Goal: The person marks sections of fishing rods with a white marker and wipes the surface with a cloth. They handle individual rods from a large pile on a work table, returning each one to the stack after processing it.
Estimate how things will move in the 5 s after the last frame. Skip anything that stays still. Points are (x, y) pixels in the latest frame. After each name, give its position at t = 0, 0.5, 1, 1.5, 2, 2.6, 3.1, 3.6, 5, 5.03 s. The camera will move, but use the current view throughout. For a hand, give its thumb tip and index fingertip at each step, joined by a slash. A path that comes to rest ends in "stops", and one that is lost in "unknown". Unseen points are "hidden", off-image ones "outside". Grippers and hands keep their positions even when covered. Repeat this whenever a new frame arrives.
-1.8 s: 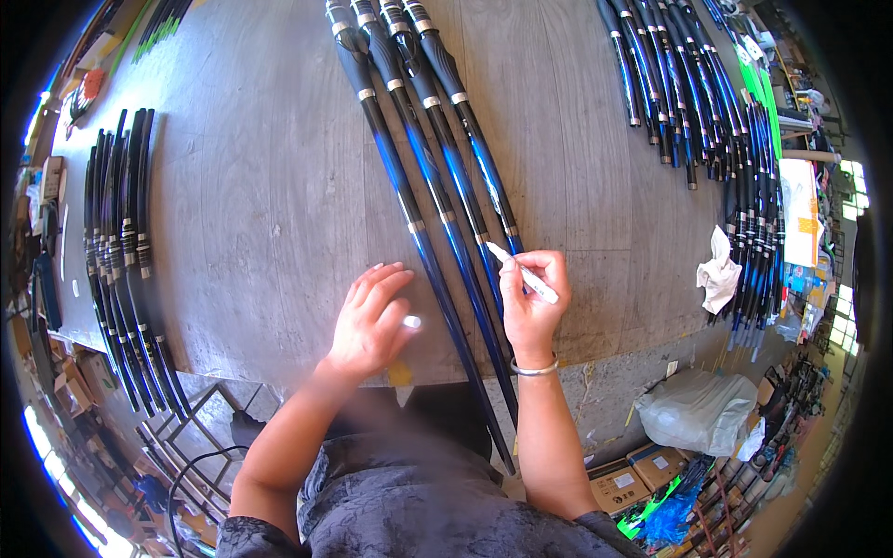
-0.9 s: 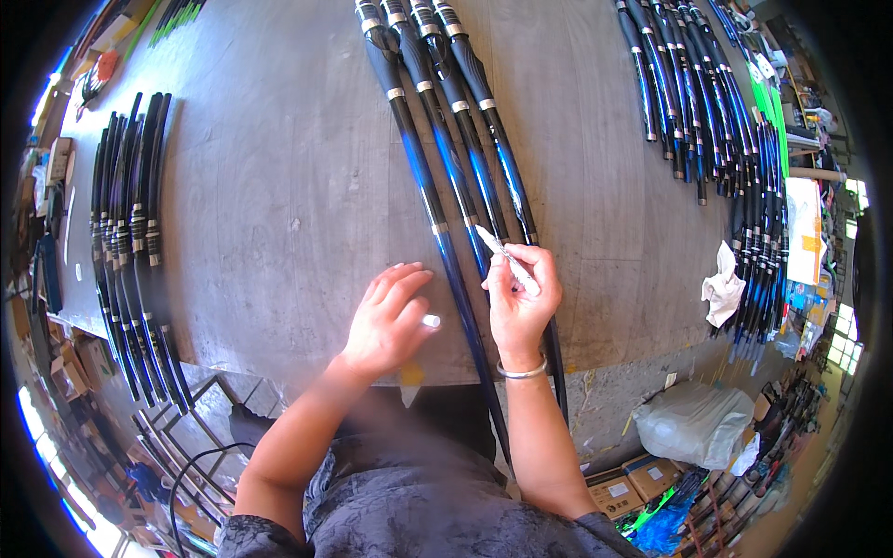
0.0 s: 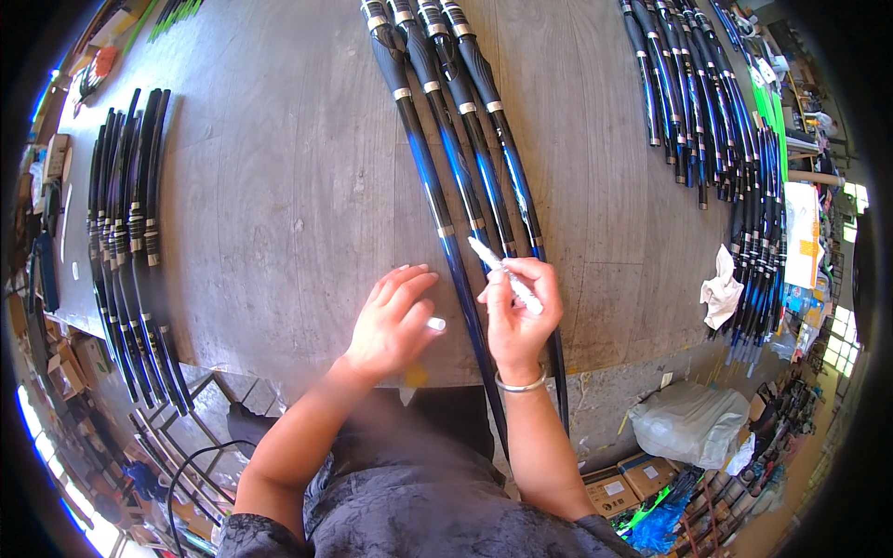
white marker pen: (505, 275) (487, 270) (489, 272) (501, 274) (519, 347) (534, 377) (503, 408) (513, 387) (628, 302) (628, 302)
small white marker cap: (437, 324) (438, 323) (438, 323) (437, 320) (463, 339) (458, 356) (459, 399) (479, 378) hidden hidden
left hand: (439, 328)/(427, 307) (440, 327)/(428, 306) (440, 327)/(428, 307) (438, 325)/(427, 307) (459, 349)/(444, 334) (452, 371)/(437, 352) (449, 411)/(434, 392) (464, 396)/(447, 370) (374, 291)/(367, 274) (371, 288)/(365, 273)
right hand: (492, 274)/(504, 266) (472, 269)/(485, 263) (474, 270)/(486, 263) (486, 275)/(500, 269) (514, 349)/(525, 351) (526, 388)/(536, 387) (494, 423)/(504, 419) (517, 405)/(516, 395) (512, 407)/(539, 397) (505, 410)/(534, 400)

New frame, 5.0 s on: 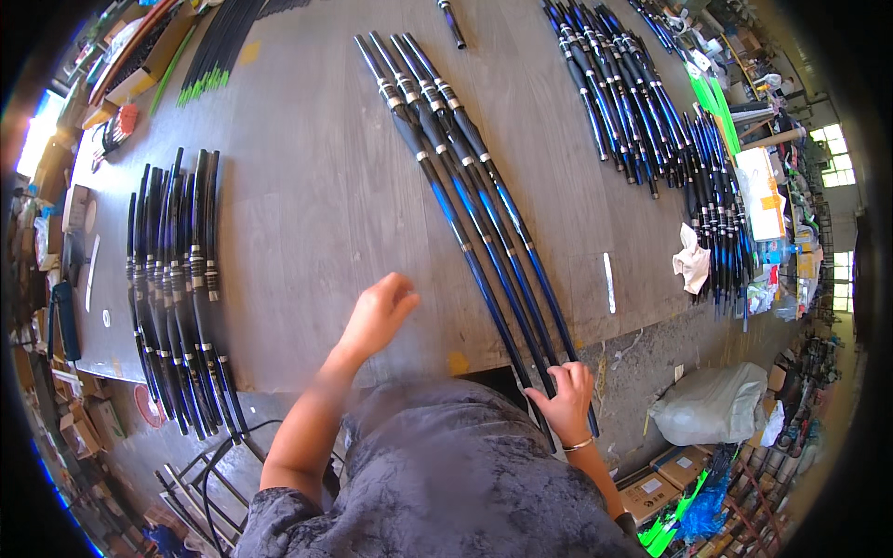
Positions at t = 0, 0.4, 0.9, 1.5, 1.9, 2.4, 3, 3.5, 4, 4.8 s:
blue and black fishing rod: (466, 247) (466, 247) (440, 232) (410, 244) (358, 271) (447, 254) (558, 292) (673, 248) (658, 204) (638, 207)
left hand: (415, 298)/(407, 289) (416, 244)/(417, 249) (400, 159)/(413, 175) (342, 172)/(358, 197) (288, 185)/(308, 217) (497, 287)/(529, 290) (372, 240)/(382, 249) (477, 291)/(500, 290) (479, 325)/(509, 326) (499, 345)/(517, 329)
right hand: (532, 386)/(553, 371) (521, 390)/(538, 379) (561, 413)/(575, 400) (566, 390)/(580, 387) (522, 393)/(528, 407) (533, 348)/(555, 332) (723, 337)/(760, 326) (610, 266)/(635, 220) (669, 190)/(662, 165) (652, 190)/(644, 169)

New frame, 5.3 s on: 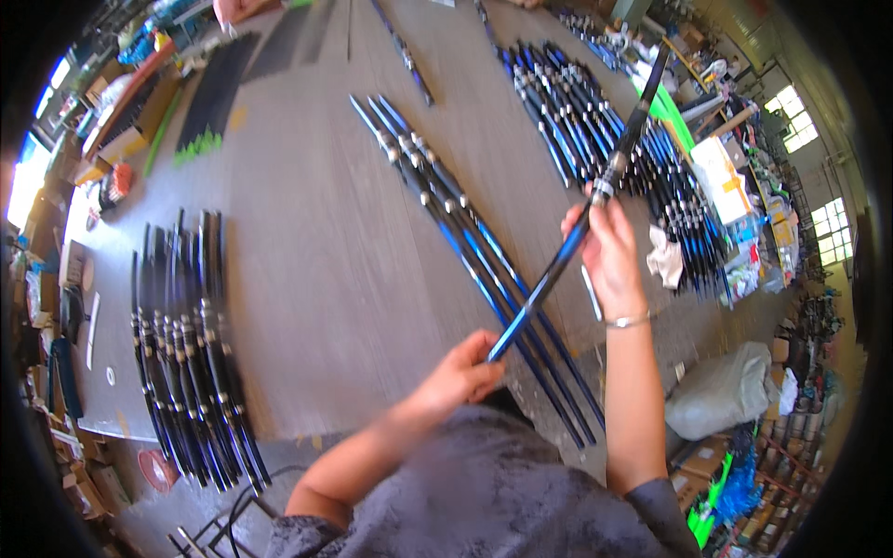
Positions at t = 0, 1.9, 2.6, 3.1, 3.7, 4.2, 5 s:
blue and black fishing rod: (593, 206) (711, 217) (704, 200) hidden hidden hidden hidden
blue and black fishing rod: (507, 290) (507, 290) (507, 290) (507, 290) (530, 256) (496, 257) (482, 272)
left hand: (505, 356)/(505, 354) (421, 329)/(416, 317) (459, 318)/(454, 309) (477, 305)/(480, 307) (462, 208)/(466, 218) (428, 178)/(446, 191) (401, 184)/(424, 205)
right hand: (595, 209)/(588, 191) (709, 223)/(714, 213) (707, 204)/(709, 198) (590, 363)/(594, 355) (589, 373)/(598, 370) (593, 394)/(599, 384) (610, 444)/(625, 446)

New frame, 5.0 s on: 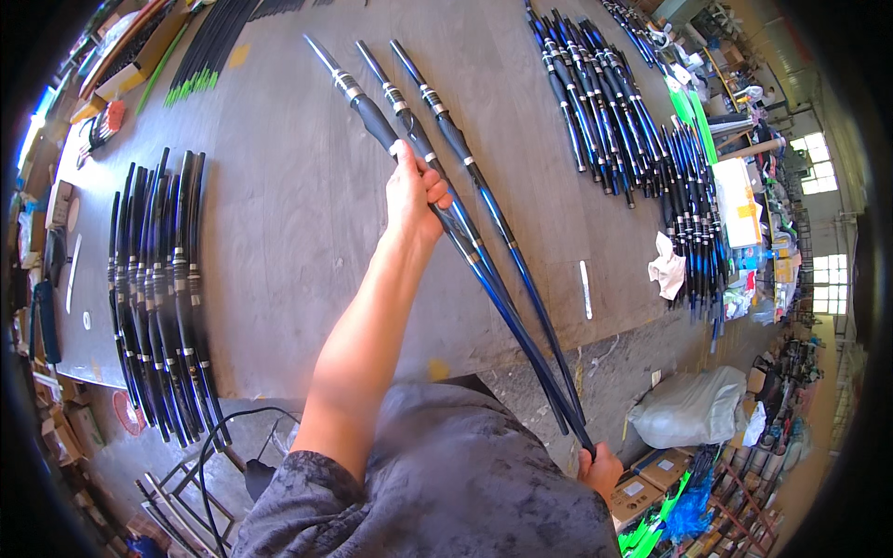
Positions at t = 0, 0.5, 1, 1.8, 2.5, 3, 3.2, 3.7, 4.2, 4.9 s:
white cloth: (667, 268) (667, 268) (667, 268) (667, 268) (667, 268) (667, 268) (667, 268) (658, 254) (623, 251) (645, 281)
blue and black fishing rod: (472, 258) (526, 243) (563, 311) (654, 231) (623, 237) (612, 242) (588, 228) (579, 192) (601, 183) (610, 155)
left hand: (397, 142)/(421, 168) (551, 300)/(571, 311) (419, 239)/(408, 263) (491, 312)/(508, 332) (478, 306)/(499, 323) (505, 344)/(506, 336) (498, 339)/(499, 322) (514, 305)/(511, 285) (532, 290)/(529, 273) (536, 286)/(538, 262)
right hand: (576, 452)/(591, 456) (570, 372)/(571, 365) (692, 368)/(720, 353) (707, 197)/(689, 181) (649, 215)/(636, 206) (622, 231)/(611, 226) (607, 239)/(591, 234) (662, 262)/(667, 260) (688, 248)/(661, 227) (647, 273)/(659, 258)

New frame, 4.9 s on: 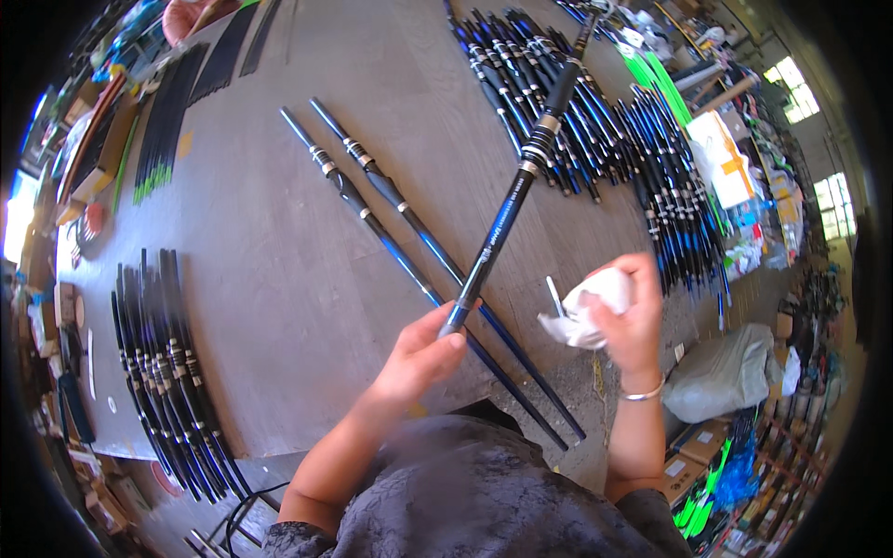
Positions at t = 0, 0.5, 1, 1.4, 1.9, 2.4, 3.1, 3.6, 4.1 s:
white cloth: (589, 308) (503, 307) (505, 305) (505, 340) (510, 361) (553, 364) (587, 261) stops
blue and black fishing rod: (527, 170) (533, 166) (555, 152) (541, 136) (581, 156) (590, 159) (578, 164) (606, 191) (707, 202)
left hand: (462, 339)/(474, 305) (500, 327)/(494, 295) (505, 323)/(496, 274) (498, 332)/(488, 278) (511, 355)/(507, 300) (511, 359)/(507, 299) (520, 344)/(509, 293) (552, 336)/(542, 297) (418, 304)/(412, 289)
right hand: (592, 297)/(605, 276) (512, 312)/(506, 295) (513, 306)/(508, 287) (514, 327)/(505, 306) (518, 329)/(506, 308) (556, 337)/(544, 323) (603, 263)/(623, 229) (590, 263)/(583, 245) (708, 218)/(712, 206)

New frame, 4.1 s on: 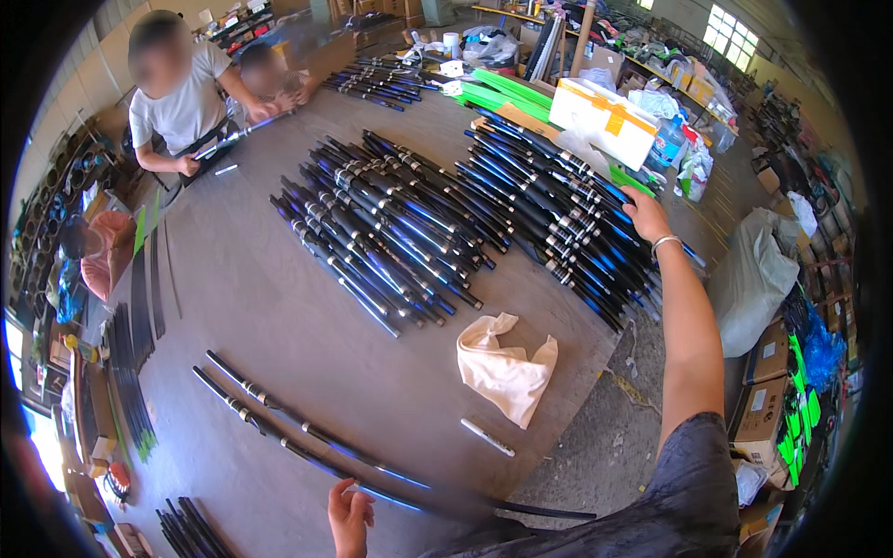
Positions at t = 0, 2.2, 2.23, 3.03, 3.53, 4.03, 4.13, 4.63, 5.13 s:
blue and black fishing rod: (377, 466) (368, 475) (378, 464) (352, 500) (356, 495) (363, 475) (357, 474) (348, 473) (351, 479)
left hand: (360, 494)/(354, 481) (304, 443)/(325, 438) (295, 438)/(318, 433) (257, 454)/(269, 448) (266, 456)/(276, 446) (292, 503)/(296, 493) (291, 506)/(295, 497) (282, 507)/(287, 496) (275, 500)/(277, 487)
right hand: (625, 209)/(623, 191) (530, 499)/(536, 487) (531, 503)/(536, 490) (531, 530)/(539, 540) (547, 519)/(550, 511) (535, 386)/(523, 379) (520, 378)/(508, 373) (505, 390)/(488, 383) (527, 422)/(513, 410)

